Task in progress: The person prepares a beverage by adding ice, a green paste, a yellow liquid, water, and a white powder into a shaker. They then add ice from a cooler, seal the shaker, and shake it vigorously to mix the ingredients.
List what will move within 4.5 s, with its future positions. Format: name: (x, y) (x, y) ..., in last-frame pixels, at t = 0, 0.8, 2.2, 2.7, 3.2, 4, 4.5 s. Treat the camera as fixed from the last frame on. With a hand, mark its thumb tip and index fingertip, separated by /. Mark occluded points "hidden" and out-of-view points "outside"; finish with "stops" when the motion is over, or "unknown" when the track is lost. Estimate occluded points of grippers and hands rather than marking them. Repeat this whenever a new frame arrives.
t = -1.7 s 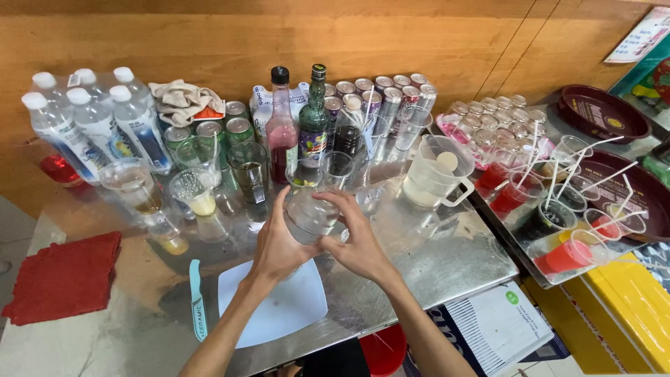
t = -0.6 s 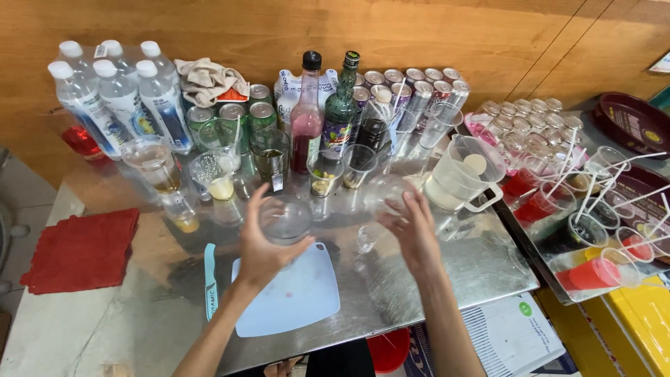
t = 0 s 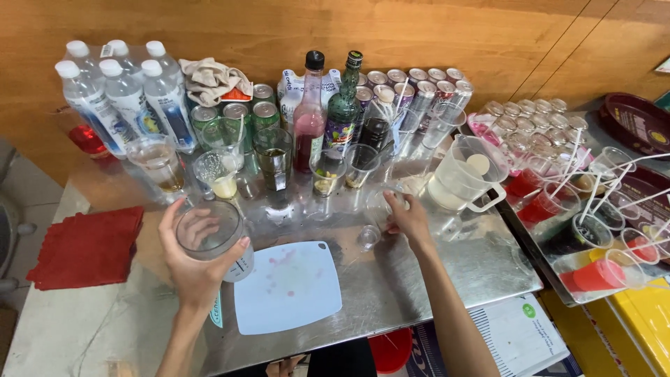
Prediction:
clear plastic shaker cup with measuring marks: (217, 239) (230, 244) (240, 252) (243, 249) (247, 250) (247, 250) (238, 252)
left hand: (245, 239)/(183, 199) (256, 245)/(198, 208) (268, 256)/(217, 219) (272, 256)/(222, 219) (276, 256)/(223, 218) (275, 256)/(225, 218) (263, 255)/(213, 218)
right hand: (386, 191)/(400, 194) (399, 198)/(412, 203) (387, 207)/(402, 204) (386, 209)/(402, 206) (389, 211)/(405, 208) (395, 218)/(409, 215) (384, 216)/(402, 206)

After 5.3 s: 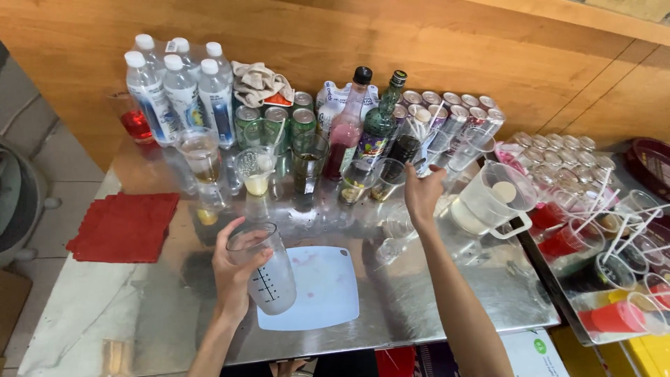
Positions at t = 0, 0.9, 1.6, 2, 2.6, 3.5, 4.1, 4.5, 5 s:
clear plastic shaker cup with measuring marks: (264, 268) (272, 268) (293, 212) (314, 202) stops
clear plastic cup of green-yellow paste: (388, 179) (401, 168) (369, 221) (375, 226) (379, 227) (370, 230) (334, 260) (325, 266) (320, 266)
metal spoon: (411, 171) (419, 162) (384, 215) (393, 223) (391, 226) (393, 222) (357, 253) (338, 262) (333, 266)
left hand: (271, 250)/(244, 218) (285, 254)/(256, 217) (318, 223)/(280, 174) (335, 211)/(307, 166) (340, 221)/(307, 182) (387, 250)/(363, 213) (348, 270)/(322, 236) (340, 275)/(316, 239) (338, 272)/(315, 239)
right hand: (409, 162)/(428, 168) (418, 179)/(405, 179) (386, 222)/(384, 218) (392, 230)/(392, 227) (405, 212)/(399, 216) (418, 226)/(411, 228) (401, 267)/(388, 269) (357, 280)/(350, 275) (353, 291)/(346, 283)

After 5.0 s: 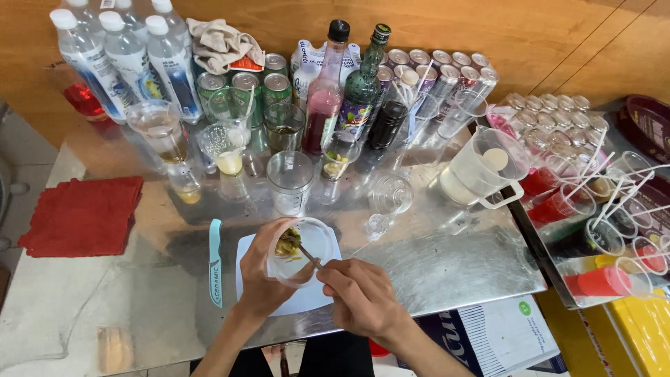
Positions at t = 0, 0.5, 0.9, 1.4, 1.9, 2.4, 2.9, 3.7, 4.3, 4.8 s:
clear plastic cup of green-yellow paste: (297, 251) (282, 251) (291, 258) (293, 259) (291, 257) (278, 234) (295, 225) (257, 213) (256, 212) (235, 176)
metal spoon: (308, 254) (296, 249) (306, 256) (303, 260) (314, 248) (313, 238) (338, 229) (329, 157) (308, 180) (336, 177)
left hand: (317, 257)/(290, 223) (303, 260)/(265, 228) (310, 265)/(276, 238) (312, 265)/(282, 239) (310, 262)/(279, 236) (300, 250)/(269, 209) (316, 249)/(285, 203) (286, 228)/(245, 189) (285, 226)/(245, 191) (264, 195)/(225, 151)
right hand: (331, 281)/(323, 272) (332, 258)/(317, 256) (334, 254)/(323, 253) (327, 263)/(315, 262) (345, 242)/(329, 244) (361, 229)/(338, 235) (388, 214)/(366, 223) (375, 156)/(358, 157) (330, 185)/(321, 182) (342, 172)/(334, 167)

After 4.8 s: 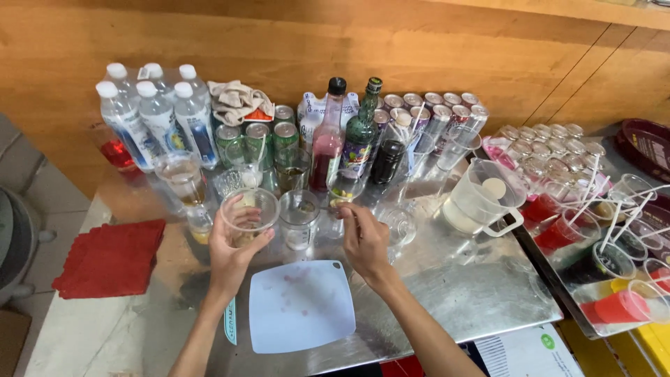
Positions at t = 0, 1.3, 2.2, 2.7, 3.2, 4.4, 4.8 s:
clear plastic cup of green-yellow paste: (249, 216) (304, 266) (301, 270) (301, 277) (340, 287) (384, 188) (381, 185)
metal spoon: (340, 214) (323, 258) (317, 257) (315, 264) (348, 267) (397, 170) (393, 170)
left hand: (275, 232)/(241, 194) (322, 282)/(303, 244) (318, 287)/(298, 249) (318, 294)/(295, 255) (349, 313)/(329, 265) (335, 303)/(324, 273) (336, 302)/(324, 274)
right hand: (345, 209)/(338, 205) (345, 261)/(344, 251) (396, 259)/(401, 258) (375, 257)/(403, 250) (329, 303)/(346, 262) (372, 191)/(405, 172) (370, 191)/(400, 167)

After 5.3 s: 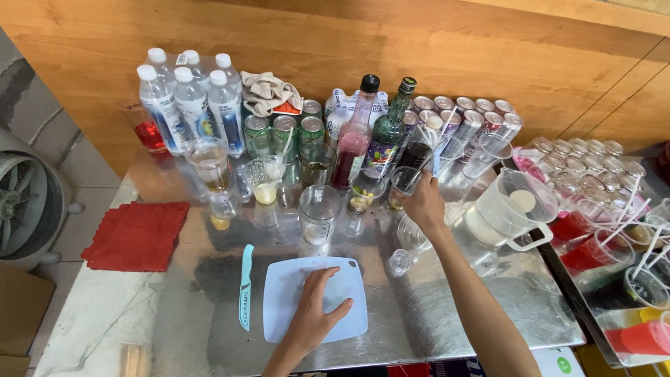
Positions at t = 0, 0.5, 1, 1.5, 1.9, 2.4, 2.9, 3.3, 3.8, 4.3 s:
clear plastic shaker cup with measuring marks: (318, 214) (318, 214) (318, 214) (317, 215) (315, 213) (324, 211) (316, 261) (325, 265) (294, 257) (294, 270)
left hand: (350, 301)/(340, 271) (350, 300)/(340, 271) (350, 300)/(341, 271) (350, 303)/(341, 273) (348, 301)/(342, 273) (347, 300)/(342, 275) (327, 275)/(291, 236) (336, 294)/(299, 247) (316, 281)/(281, 239) (313, 295)/(274, 250)
right hand: (392, 192)/(426, 171) (394, 193)/(433, 168) (374, 199)/(412, 167) (300, 226)/(335, 178) (293, 224)/(331, 179) (302, 228)/(337, 176) (296, 296)/(327, 222) (304, 297)/(339, 225) (363, 233)/(369, 216) (351, 203)/(389, 184)

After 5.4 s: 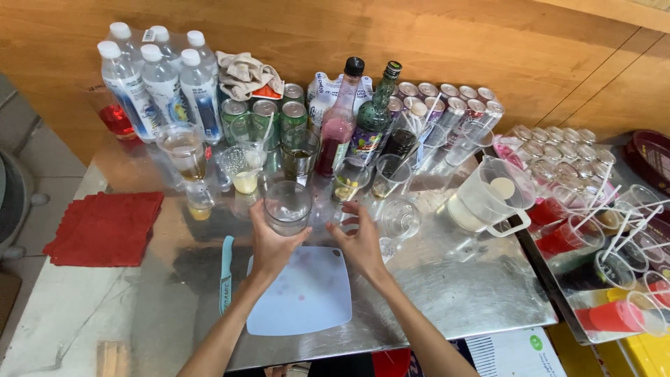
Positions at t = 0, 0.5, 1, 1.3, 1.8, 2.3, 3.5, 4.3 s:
left hand: (311, 233)/(268, 202) (312, 237)/(266, 206) (222, 251)/(205, 236) (206, 251)/(190, 238) (210, 250)/(198, 238) (213, 250)/(204, 240) stops
right hand: (324, 225)/(345, 204) (319, 244)/(332, 223) (347, 174)/(351, 163) (295, 167)/(321, 133) (280, 168)/(312, 138) (281, 173)/(313, 133) (281, 177)/(300, 128) (270, 175)/(296, 133)

